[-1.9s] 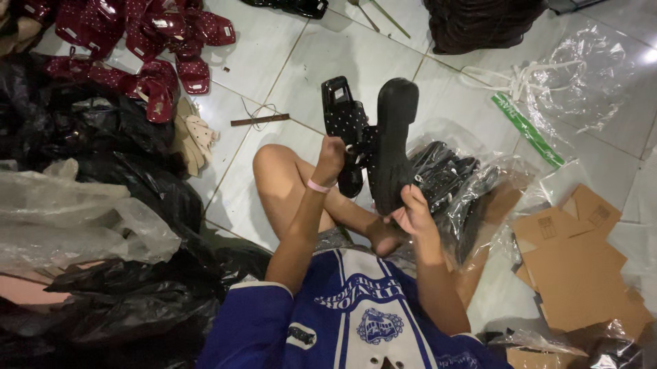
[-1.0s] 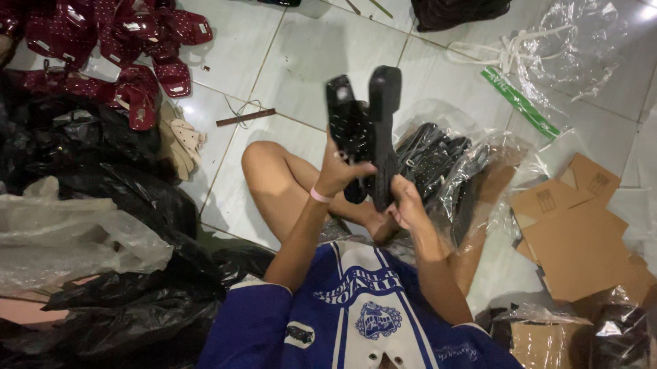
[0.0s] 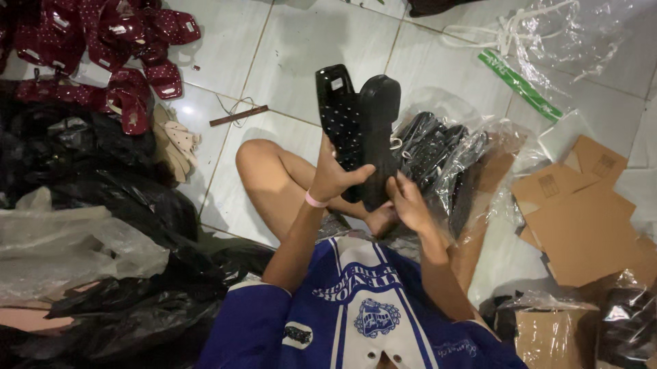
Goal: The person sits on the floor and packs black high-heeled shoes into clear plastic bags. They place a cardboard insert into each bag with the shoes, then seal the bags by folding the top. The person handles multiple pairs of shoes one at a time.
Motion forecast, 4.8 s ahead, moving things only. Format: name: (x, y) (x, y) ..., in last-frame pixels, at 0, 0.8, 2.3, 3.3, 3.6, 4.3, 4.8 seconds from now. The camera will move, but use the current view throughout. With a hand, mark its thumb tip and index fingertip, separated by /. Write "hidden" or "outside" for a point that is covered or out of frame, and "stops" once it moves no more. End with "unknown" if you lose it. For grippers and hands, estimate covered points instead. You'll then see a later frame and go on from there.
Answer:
pair of black polka-dot shoes: (361, 133) (563, 216) (466, 206) (419, 156) (416, 158) (412, 164) (415, 164)
clear plastic bag with black shoes: (447, 164) (447, 164) (428, 173) (421, 147) (416, 152) (417, 156) (421, 156)
left hand: (371, 171)/(347, 120) (487, 196)/(494, 158) (489, 143)/(490, 132) (377, 225)/(379, 217) (375, 227)/(383, 218) (365, 211)/(363, 211) (367, 231)/(349, 208)
right hand: (391, 181)/(393, 170) (577, 237)/(551, 200) (483, 189)/(487, 171) (430, 160)/(447, 138) (427, 157)/(443, 135) (401, 184)/(400, 151) (407, 180)/(400, 152)

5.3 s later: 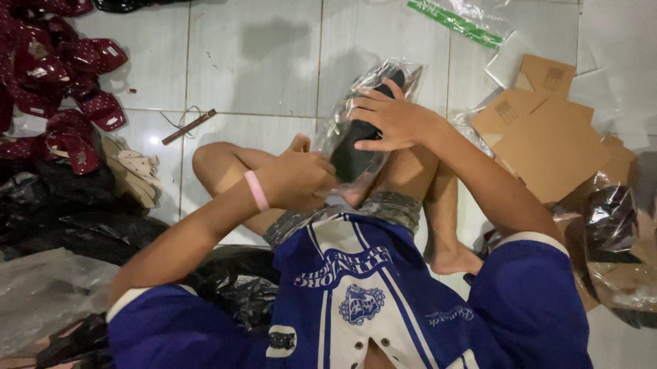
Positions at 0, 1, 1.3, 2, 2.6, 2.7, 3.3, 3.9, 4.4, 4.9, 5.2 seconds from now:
pair of black polka-dot shoes: (364, 131) (403, 114) (399, 98) (395, 106) (390, 93) (391, 92) (396, 98) (393, 109) (357, 169) stops
clear plastic bag with black shoes: (364, 125) (379, 121) (377, 115) (382, 123) (376, 114) (377, 111) (380, 117) (392, 120) (381, 139) stops
brown cardboard insert: (544, 144) (544, 144) (551, 149) (481, 57) (401, 52) (403, 52) (417, 55) (536, 146) (449, 128) (448, 125) (418, 106)
left hand: (314, 192)/(308, 191) (378, 171)/(377, 150) (374, 173)/(375, 153) (387, 174)/(385, 154) (381, 173)/(380, 157) (380, 174)/(380, 156) (379, 169)/(376, 148) (388, 162)/(360, 107) (340, 141)/(333, 116) (309, 148)/(325, 124) (324, 147)/(338, 117)
right hand: (359, 149)/(347, 119) (485, 93)/(503, 85) (482, 106)/(523, 100) (556, 58)/(574, 29) (427, 80)/(432, 53) (408, 84)/(424, 61) (441, 75)/(450, 73) (608, 127)/(583, 113) (505, 120)/(511, 96) (521, 104)/(500, 95) (504, 85)/(475, 74)

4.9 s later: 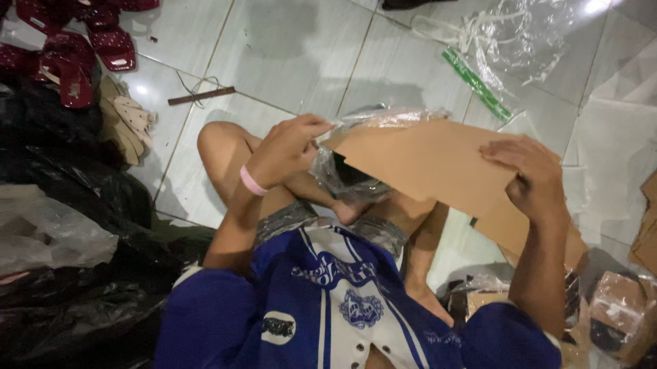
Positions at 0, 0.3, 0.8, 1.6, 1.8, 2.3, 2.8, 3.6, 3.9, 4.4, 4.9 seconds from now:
pair of black polka-dot shoes: (354, 172) (354, 172) (354, 172) (354, 172) (354, 172) (354, 172) (354, 172) (354, 172) (387, 137) stops
clear plastic bag with black shoes: (372, 152) (378, 155) (386, 151) (379, 151) (390, 159) (397, 169) (388, 156) (391, 140) (387, 128) (384, 126) (383, 120)
brown cardboard insert: (436, 164) (419, 139) (383, 127) (383, 142) (384, 154) (386, 163) (375, 147) (359, 124) (347, 124) (355, 118) (359, 108)
left hand: (310, 145)/(331, 127) (328, 148)/(349, 124) (344, 151)/(358, 121) (316, 119)/(326, 95) (340, 120)/(352, 120) (352, 130)/(348, 134) (418, 198)/(407, 150) (379, 187)/(388, 176) (404, 191)/(409, 165) (391, 184)/(400, 159) (389, 186)/(399, 161)
right hand: (501, 165)/(490, 151) (494, 144)/(476, 127) (425, 119)/(405, 113) (432, 141)/(411, 134) (432, 155)/(416, 151) (434, 164)/(409, 150) (419, 164)/(401, 148) (373, 125)/(405, 84) (368, 114)/(395, 69) (371, 117)/(388, 68) (371, 81)/(380, 53)

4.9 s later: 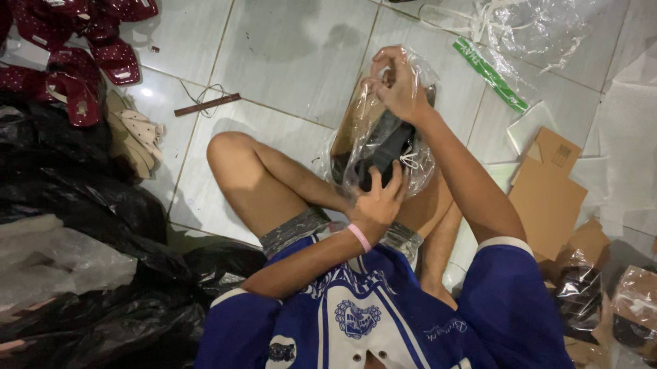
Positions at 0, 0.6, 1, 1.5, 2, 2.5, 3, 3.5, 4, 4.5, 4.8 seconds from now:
pair of black polka-dot shoes: (385, 146) (385, 149) (383, 146) (373, 157) (378, 159) (384, 165) (373, 166) (394, 165) (376, 165) (370, 159) (367, 158)
clear plastic bag with black shoes: (384, 128) (382, 131) (372, 126) (371, 129) (373, 121) (381, 129) (389, 136) (388, 139) (383, 134) (371, 134) (369, 129)
brown cardboard insert: (357, 118) (358, 118) (356, 104) (353, 116) (368, 113) (377, 123) (379, 124) (383, 118) (371, 117) (364, 109) (366, 108)
left hand: (391, 196)/(402, 170) (391, 195)/(400, 171) (388, 191)/(395, 166) (387, 190)/(395, 165) (392, 195)/(396, 162) (343, 119)/(342, 92) (423, 177)/(440, 162) (353, 137)/(349, 113) (332, 144)/(334, 131) (322, 160)/(324, 134) (341, 157)/(332, 129)
right hand: (370, 87)/(379, 58) (371, 112)/(365, 72) (367, 82)/(378, 62) (365, 109)/(389, 70) (382, 106)/(411, 68) (389, 114)/(379, 102) (389, 128)/(391, 103) (393, 142)/(392, 125) (397, 164)/(399, 150) (386, 167)/(396, 147) (374, 170)/(388, 148)

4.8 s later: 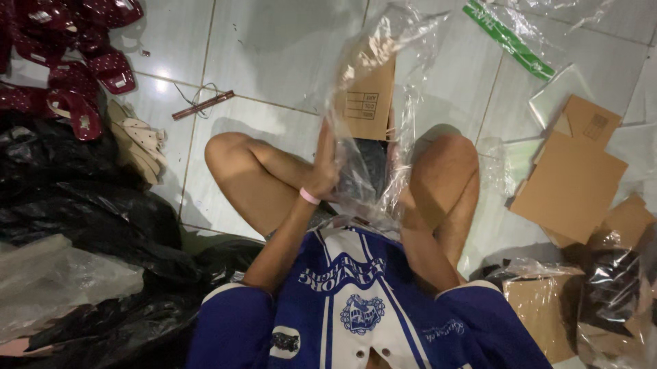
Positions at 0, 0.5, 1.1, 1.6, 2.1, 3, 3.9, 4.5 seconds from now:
pair of black polka-dot shoes: (365, 149) (348, 148) (350, 148) (338, 136) (361, 163) (358, 146) (359, 129) (361, 118)
clear plastic bag with black shoes: (372, 115) (346, 122) (343, 123) (338, 115) (366, 136) (364, 115) (360, 97) (360, 95)
brown cardboard insert: (366, 92) (343, 89) (345, 90) (334, 79) (357, 105) (363, 85) (354, 70) (352, 62)
left hand: (343, 147)/(332, 119) (347, 153)/(324, 111) (323, 145)/(315, 120) (321, 125)/(299, 89) (336, 123)/(314, 87) (340, 162)/(331, 129) (343, 168)/(325, 127) (355, 174)/(334, 135)
right hand: (379, 158)/(395, 133) (356, 158)/(379, 121) (374, 154)/(383, 126) (388, 118)/(383, 103) (398, 136)/(394, 118) (363, 225)/(390, 162) (358, 187)/(376, 148) (363, 183)/(393, 133)

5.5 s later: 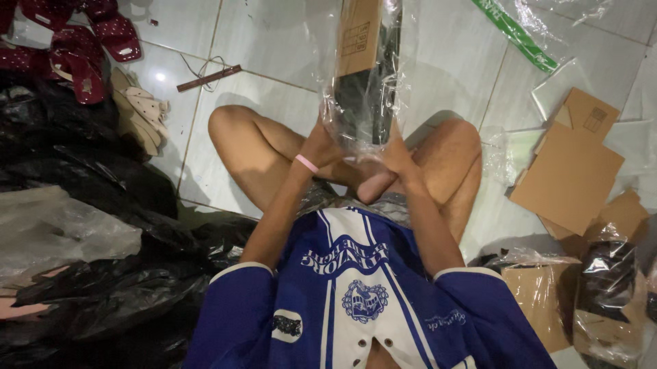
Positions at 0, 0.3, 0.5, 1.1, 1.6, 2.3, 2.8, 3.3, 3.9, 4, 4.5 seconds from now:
pair of black polka-dot shoes: (364, 92) (368, 87) (372, 89) (366, 102) (357, 104) (353, 96) (362, 110) (368, 117) (358, 114) (357, 117) (369, 120)
clear plastic bag with black shoes: (364, 77) (364, 69) (371, 70) (363, 70) (362, 71) (347, 63) (368, 76) (378, 78) (363, 73) (363, 81) (378, 77)
brown cardboard insert: (357, 37) (360, 32) (367, 31) (366, 42) (366, 34) (356, 26) (370, 43) (376, 43) (368, 45) (366, 46) (376, 44)
left hand: (365, 147)/(352, 102) (357, 134)/(351, 105) (355, 142)/(346, 104) (365, 82)/(345, 27) (371, 72)/(347, 12) (358, 63)/(342, 14) (383, 90)/(367, 30) (390, 85)/(353, 34) (376, 84)/(348, 27) (376, 87)/(350, 30) (388, 79)/(357, 38)
right hand: (363, 149)/(378, 112) (362, 144)/(378, 116) (367, 144)/(381, 119) (373, 94)/(396, 58) (375, 96)/(396, 58) (373, 102)/(381, 62) (383, 111)/(401, 72) (396, 108)/(408, 80) (386, 110)/(392, 87) (390, 114)/(395, 86) (396, 105)/(406, 84)

